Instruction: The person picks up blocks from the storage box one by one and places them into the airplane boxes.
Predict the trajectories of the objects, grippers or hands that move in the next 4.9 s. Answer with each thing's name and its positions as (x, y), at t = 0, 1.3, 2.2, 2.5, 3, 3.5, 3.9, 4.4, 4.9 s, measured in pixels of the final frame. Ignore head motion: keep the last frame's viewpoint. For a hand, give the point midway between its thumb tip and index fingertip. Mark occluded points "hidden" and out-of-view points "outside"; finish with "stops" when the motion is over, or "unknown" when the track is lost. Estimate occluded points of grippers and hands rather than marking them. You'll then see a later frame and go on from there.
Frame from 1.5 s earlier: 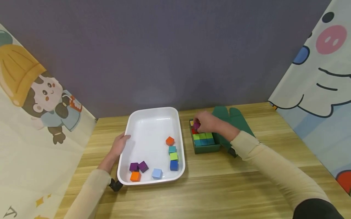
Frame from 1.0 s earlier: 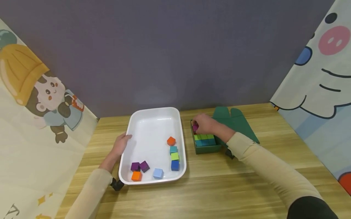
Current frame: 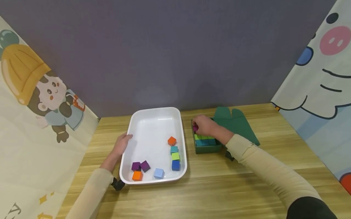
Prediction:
orange block: (172, 141) (173, 143) (182, 129) (197, 127) (203, 126) (202, 127) stops
right hand: (198, 131) (173, 141) (184, 130) (199, 127) (205, 127) (203, 128) (205, 130) (189, 135) (145, 177)

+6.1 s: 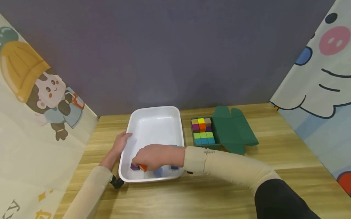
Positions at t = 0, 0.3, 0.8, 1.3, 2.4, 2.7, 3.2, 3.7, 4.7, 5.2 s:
orange block: (143, 168) (165, 149) (201, 127) (210, 125) stops
purple block: (134, 167) (134, 167) (134, 167) (134, 167) (134, 167) (134, 167) (134, 167) (135, 166) (133, 165) (162, 143)
right hand: (145, 169) (165, 153) (202, 130) (211, 127) (211, 129) (210, 130) (177, 152) (138, 170) (134, 167) (161, 147)

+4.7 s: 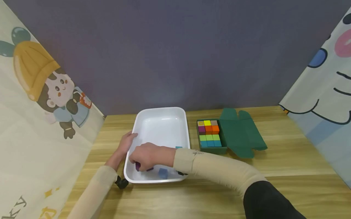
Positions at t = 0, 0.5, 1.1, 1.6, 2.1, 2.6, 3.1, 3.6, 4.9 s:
purple block: (138, 166) (167, 144) (209, 128) (206, 131) (203, 134) stops
light blue block: (163, 173) (163, 173) (163, 173) (163, 173) (163, 173) (163, 173) (163, 173) (162, 174) (168, 157)
right hand: (139, 168) (167, 149) (208, 131) (207, 133) (204, 136) (204, 138) (184, 142) (161, 175) (169, 161)

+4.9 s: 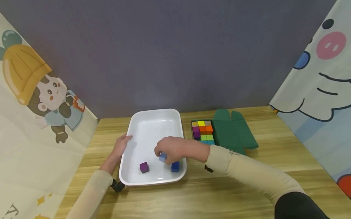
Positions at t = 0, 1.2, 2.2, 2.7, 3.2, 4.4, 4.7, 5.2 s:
light blue block: (163, 158) (205, 133) stops
purple block: (144, 167) (144, 167) (144, 167) (144, 167) (142, 170) (149, 162) (166, 151) (205, 134)
right hand: (164, 162) (205, 134) (203, 137) (167, 158) (143, 175) (150, 165) (169, 155) (206, 136)

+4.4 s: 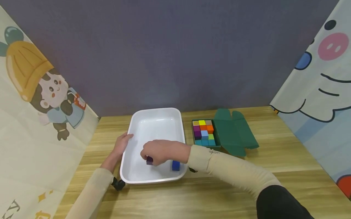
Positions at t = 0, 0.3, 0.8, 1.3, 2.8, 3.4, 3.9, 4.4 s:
purple block: (150, 161) (167, 150) (206, 133) (214, 133) hidden (211, 134) stops
right hand: (151, 164) (170, 153) (207, 135) (217, 135) (196, 142) (169, 152) (170, 151) (167, 150)

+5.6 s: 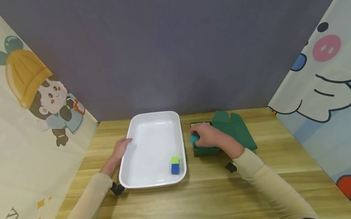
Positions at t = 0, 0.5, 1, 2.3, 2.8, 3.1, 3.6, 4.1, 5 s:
lime green block: (175, 160) (175, 160) (175, 160) (175, 160) (175, 160) (175, 160) (168, 161) (178, 147) (206, 141)
right hand: (196, 141) (198, 143) (197, 144) (184, 147) (172, 158) (173, 162) (171, 162) (180, 150) (207, 143)

